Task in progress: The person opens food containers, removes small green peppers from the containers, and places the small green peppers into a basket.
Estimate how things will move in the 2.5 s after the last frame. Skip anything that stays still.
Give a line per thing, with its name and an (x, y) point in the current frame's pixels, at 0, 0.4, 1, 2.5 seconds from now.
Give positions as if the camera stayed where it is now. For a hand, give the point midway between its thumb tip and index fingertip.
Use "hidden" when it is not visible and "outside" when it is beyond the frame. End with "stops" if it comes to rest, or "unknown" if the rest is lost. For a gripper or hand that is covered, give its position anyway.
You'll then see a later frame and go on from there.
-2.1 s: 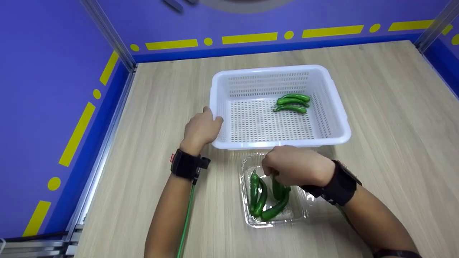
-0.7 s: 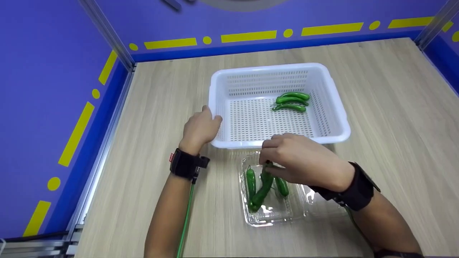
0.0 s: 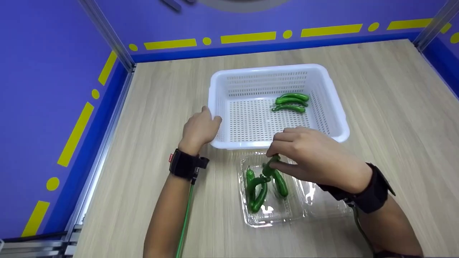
small green pepper: (271, 165) (271, 160) (276, 154) (289, 101)
small green pepper: (256, 183) (259, 183) (266, 172) (266, 179)
right hand: (272, 166) (268, 170) (271, 163) (299, 108)

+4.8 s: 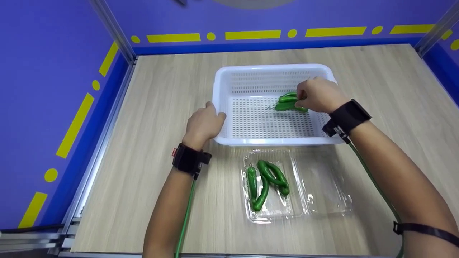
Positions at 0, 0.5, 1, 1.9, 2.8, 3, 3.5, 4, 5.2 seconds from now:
right hand: (301, 106) (303, 113) (306, 113) (303, 110) (301, 82) (302, 82) (306, 89) (310, 99) (280, 159)

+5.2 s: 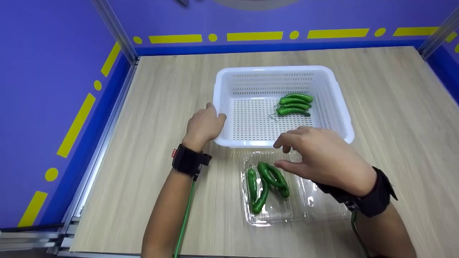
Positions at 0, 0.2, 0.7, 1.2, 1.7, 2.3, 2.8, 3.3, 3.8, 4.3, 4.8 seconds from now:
curved small green pepper: (264, 195) (264, 195) (264, 195) (264, 195) (264, 195) (264, 195) (260, 200) (260, 199) (270, 201) (271, 201) (276, 200)
right hand: (280, 161) (276, 167) (272, 178) (271, 180) (266, 181) (267, 182) (263, 182) (257, 183) (260, 185) (258, 184) (261, 182)

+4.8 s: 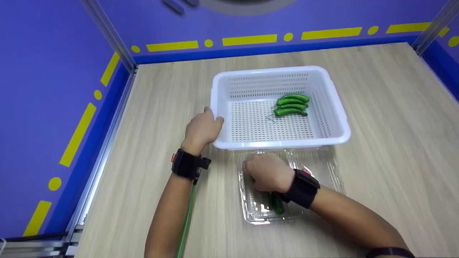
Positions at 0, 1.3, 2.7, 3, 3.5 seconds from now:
small green pepper: hidden (266, 171) (269, 124) (273, 116) (286, 98)
right hand: (260, 182) (267, 174) (281, 125) (287, 119) (302, 106)

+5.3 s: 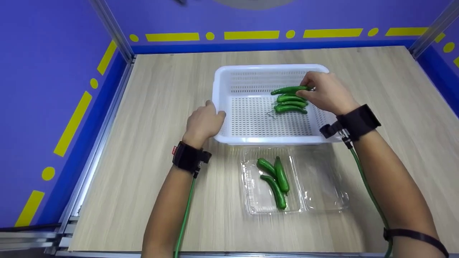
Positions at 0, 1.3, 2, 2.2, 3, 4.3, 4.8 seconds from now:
small green pepper: (291, 89) (290, 112) (290, 113) (293, 113) stops
right hand: (301, 95) (304, 118) (301, 116) (300, 112) (298, 98) (307, 112) (297, 136)

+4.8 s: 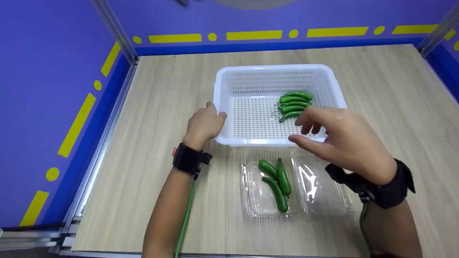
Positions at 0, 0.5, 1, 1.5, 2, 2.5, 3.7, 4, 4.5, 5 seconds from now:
small green pepper: (270, 169) (270, 169) (270, 169) (266, 172) (264, 170) (262, 170) (263, 166) (265, 166) (269, 158) (264, 144)
right hand: (298, 138) (276, 173) (272, 182) (270, 181) (271, 175) (265, 172) (264, 173) (267, 171) (269, 156) (277, 148)

